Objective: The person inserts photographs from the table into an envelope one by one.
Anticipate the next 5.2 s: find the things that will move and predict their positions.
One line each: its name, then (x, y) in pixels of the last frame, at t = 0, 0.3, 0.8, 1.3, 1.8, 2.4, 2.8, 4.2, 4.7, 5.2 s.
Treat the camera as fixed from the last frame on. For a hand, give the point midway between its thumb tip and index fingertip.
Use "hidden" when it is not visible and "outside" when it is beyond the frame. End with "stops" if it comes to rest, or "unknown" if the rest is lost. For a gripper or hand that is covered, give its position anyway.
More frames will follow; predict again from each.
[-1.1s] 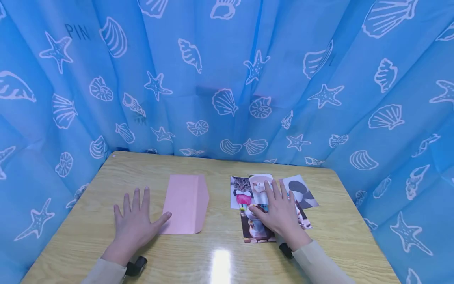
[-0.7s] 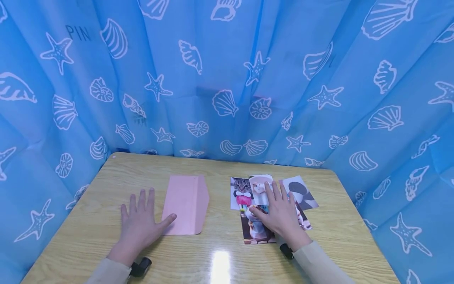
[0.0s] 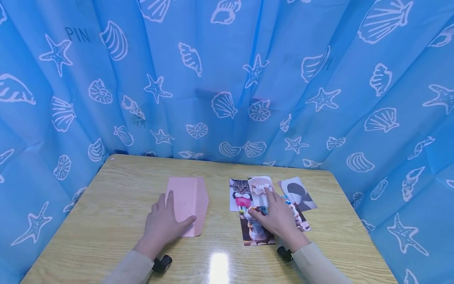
pink envelope: (185, 206) (185, 206) (186, 206) (188, 206) (187, 207) (187, 206) (192, 201) (197, 197) stops
dark photo of white hamster: (255, 229) (255, 229) (257, 227) (256, 227) (256, 226) (258, 220) (249, 202) (223, 198) (218, 200) (215, 197)
left hand: (185, 204) (186, 206) (187, 208) (183, 209) (177, 218) (175, 215) (178, 208) (188, 207) stops
right hand: (262, 199) (262, 203) (264, 211) (263, 212) (264, 214) (271, 204) (269, 191) (245, 191) (236, 190) (229, 188)

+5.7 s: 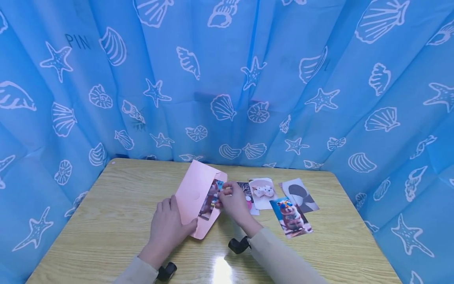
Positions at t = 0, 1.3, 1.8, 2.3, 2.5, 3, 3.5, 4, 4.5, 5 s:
pink envelope: (196, 197) (195, 199) (191, 198) (188, 198) stops
dark photo of white hamster: (211, 200) (203, 199) (199, 199) (195, 199) stops
blue photo of hamster in sunglasses: (291, 217) (291, 217) (291, 217) (291, 217) (291, 217) (280, 217) (280, 217) (282, 218) (283, 220) (284, 221)
left hand: (189, 208) (186, 209) (182, 210) (179, 210) stops
right hand: (225, 190) (243, 188) (267, 193) (284, 198) (289, 200) (294, 205) (295, 209) stops

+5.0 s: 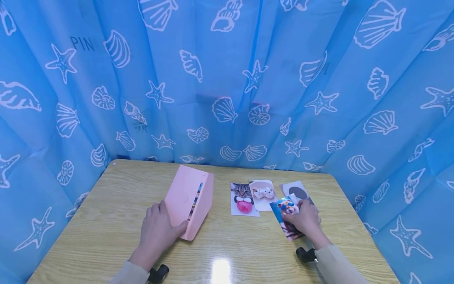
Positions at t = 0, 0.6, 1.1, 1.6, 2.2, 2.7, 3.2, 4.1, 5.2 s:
blue photo of hamster in sunglasses: (287, 219) (286, 209) (263, 191) (243, 188) (228, 186) (224, 192) (224, 190) (215, 193) (210, 198)
left hand: (178, 212) (179, 212) (180, 212) (182, 212) (187, 211) stops
right hand: (296, 211) (297, 198) (276, 186) (256, 183) (241, 184) (238, 188) (237, 186) (227, 189) (218, 192)

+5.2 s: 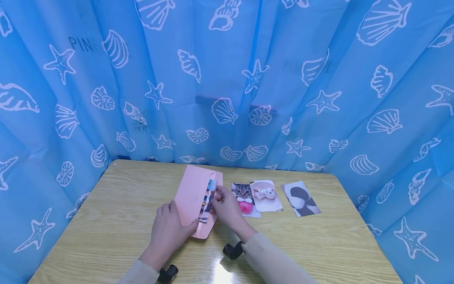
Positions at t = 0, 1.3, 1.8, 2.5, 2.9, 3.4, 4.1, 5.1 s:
right hand: (218, 193) (227, 189) (262, 191) (292, 189) (301, 191) (307, 194) (304, 198) (308, 201)

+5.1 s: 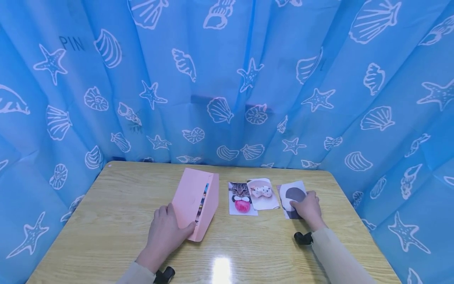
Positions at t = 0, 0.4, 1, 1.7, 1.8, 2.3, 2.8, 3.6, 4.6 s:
gray and white photo: (294, 198) (294, 198) (280, 184) (257, 182) (255, 182) (241, 183) (229, 186) (221, 195) (214, 197)
right hand: (305, 199) (308, 194) (294, 181) (270, 179) (267, 180) (253, 181) (241, 184) (231, 193) (228, 190)

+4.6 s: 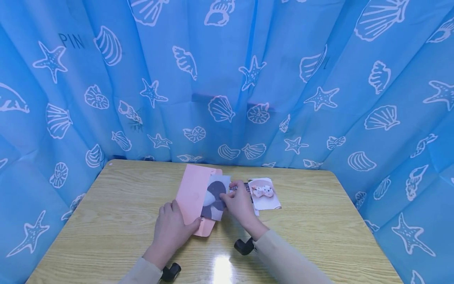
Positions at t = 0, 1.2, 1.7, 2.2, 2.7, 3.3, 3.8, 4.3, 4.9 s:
gray and white photo: (216, 197) (211, 198) (209, 198) stops
right hand: (229, 190) (219, 193) (215, 196) (216, 194) (232, 186) (254, 185) (266, 186) (274, 187) (272, 193)

